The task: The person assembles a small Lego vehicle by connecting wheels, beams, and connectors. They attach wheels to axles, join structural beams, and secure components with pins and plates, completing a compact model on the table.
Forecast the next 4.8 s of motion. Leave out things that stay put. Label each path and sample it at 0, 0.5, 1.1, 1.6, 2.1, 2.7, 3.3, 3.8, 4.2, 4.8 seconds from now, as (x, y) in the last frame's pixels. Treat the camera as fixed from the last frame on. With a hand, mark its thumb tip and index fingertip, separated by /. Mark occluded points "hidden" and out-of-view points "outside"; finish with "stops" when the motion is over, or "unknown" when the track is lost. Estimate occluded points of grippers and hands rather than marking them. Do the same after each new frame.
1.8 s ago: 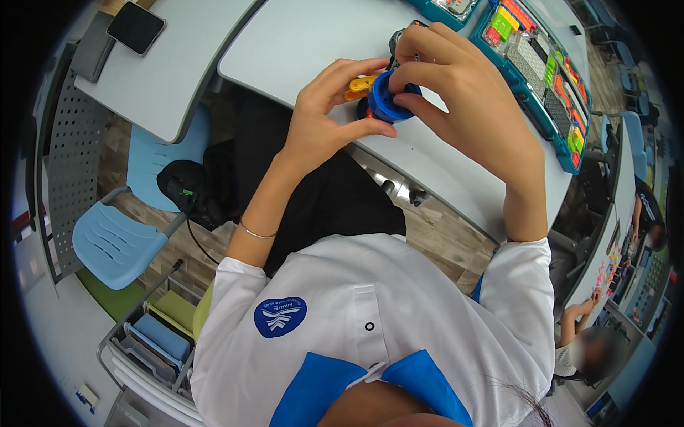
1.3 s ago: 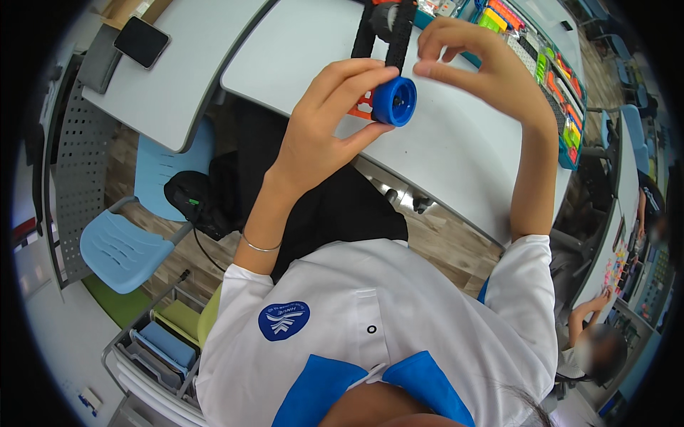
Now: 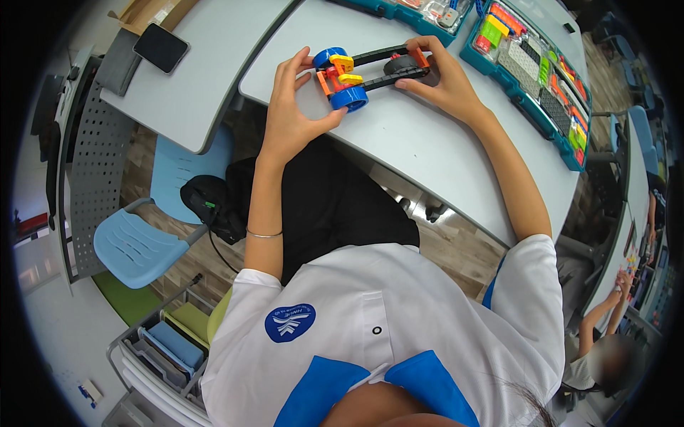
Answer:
toy vehicle with black beams and orange connectors: (369, 70) (290, 56) (353, 69) (378, 85) (381, 87) (416, 90) (335, 78) (423, 92) (433, 92) (406, 87)
blue plastic wheel: (348, 99) (257, 90) (315, 95) (355, 107) (350, 107) (389, 105) (308, 95) (396, 107) (412, 109) (378, 103)
left hand: (339, 108)/(310, 47) (249, 92)/(239, 70) (306, 98)/(294, 66) (351, 113)/(340, 49) (309, 132)/(279, 87) (370, 180)/(369, 169) (405, 196)/(403, 190) stops
right hand: (397, 86)/(408, 47) (410, 94)/(422, 57) (387, 156)/(415, 116) (406, 121)/(438, 81) (398, 133)/(412, 87) (435, 123)/(466, 96) (354, 103)/(355, 70) (455, 110)/(478, 92) (429, 114)/(455, 82) (430, 106)/(441, 86)

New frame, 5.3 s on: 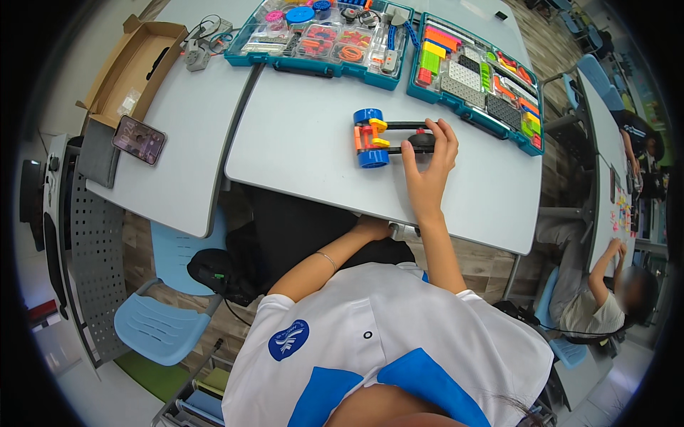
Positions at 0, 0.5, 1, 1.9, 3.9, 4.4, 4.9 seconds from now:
toy vehicle with black beams and orange connectors: (393, 138) (354, 137) (360, 136) (448, 150) (435, 141) (421, 135) (422, 110)
blue plastic wheel: (373, 158) (326, 160) (333, 155) (423, 162) (412, 161) (390, 142) (390, 97)
left hand: (391, 226)/(392, 212) (394, 259)/(394, 251) (355, 167)/(313, 92) (296, 115)/(295, 98) (416, 174)/(394, 114) (390, 148)/(396, 94) (406, 99)/(398, 82)
right hand: (408, 144)/(430, 121) (378, 156)/(397, 119) (383, 152)/(404, 117) (474, 169)/(487, 146) (477, 158)/(489, 147) (460, 132)/(451, 129) (455, 132)/(449, 118)

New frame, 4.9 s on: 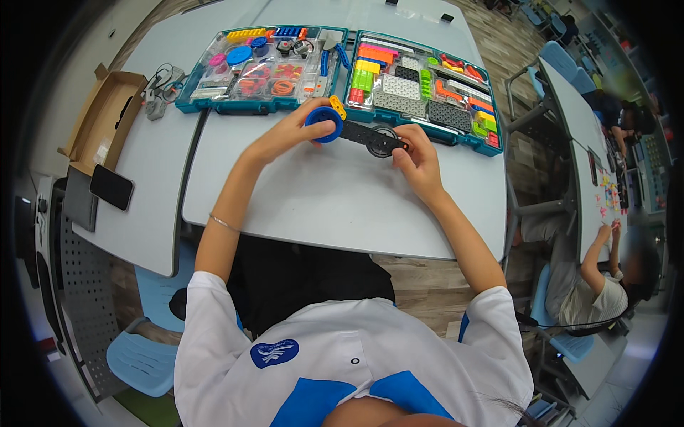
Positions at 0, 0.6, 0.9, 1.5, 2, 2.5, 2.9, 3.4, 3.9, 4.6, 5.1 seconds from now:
toy vehicle with black beams and orange connectors: (357, 132) (342, 139) (338, 139) (342, 139) (352, 171) (346, 185) (343, 175) (331, 176) (320, 178) (319, 173) (313, 175)
blue plastic wheel: (323, 125) (334, 101) (344, 102) (354, 102) (378, 143) (378, 159) (372, 149) (361, 154) (354, 162) (356, 156) (352, 161)
left hand: (335, 124)/(334, 108) (316, 106)/(327, 123) (314, 108)/(328, 119) (330, 124)/(341, 115) (347, 151)/(350, 140) (346, 159)/(343, 152) (342, 143)/(343, 134) (333, 131)/(336, 129) (326, 131)/(334, 131) (328, 128)/(331, 131) (336, 137)/(331, 138)
right hand: (394, 149)/(389, 135) (376, 160)/(377, 154) (365, 177)/(373, 170) (364, 181)/(370, 175) (368, 159)/(371, 132) (363, 168)/(368, 155) (359, 150)/(361, 148) (351, 148)/(349, 154) (343, 152)/(337, 156) (339, 156)/(334, 153) (334, 159)/(331, 157)

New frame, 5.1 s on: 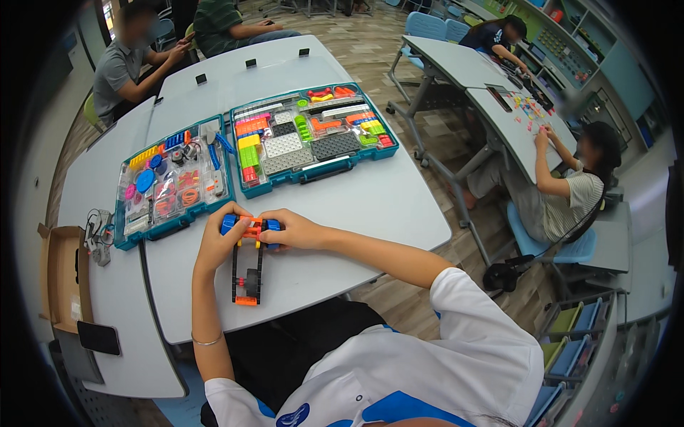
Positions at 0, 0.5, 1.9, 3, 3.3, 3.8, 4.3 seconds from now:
toy vehicle with black beams and orange connectors: (248, 259) (229, 255) (234, 251) (269, 246) (280, 244) stops
blue plastic wheel: (273, 232) (272, 227) (254, 226) (261, 238) stops
left hand: (249, 219)/(246, 221) (222, 210)/(223, 216) (225, 208)/(228, 210) (244, 200)/(252, 212) (248, 219)/(255, 216) (254, 227)/(261, 217) (256, 225)/(261, 213)
right hand: (256, 237)/(255, 236) (255, 229)/(258, 230) (255, 232)/(251, 201) (259, 225)/(256, 213) (266, 220)/(261, 218) (266, 219)/(263, 216) (268, 221)/(262, 210)

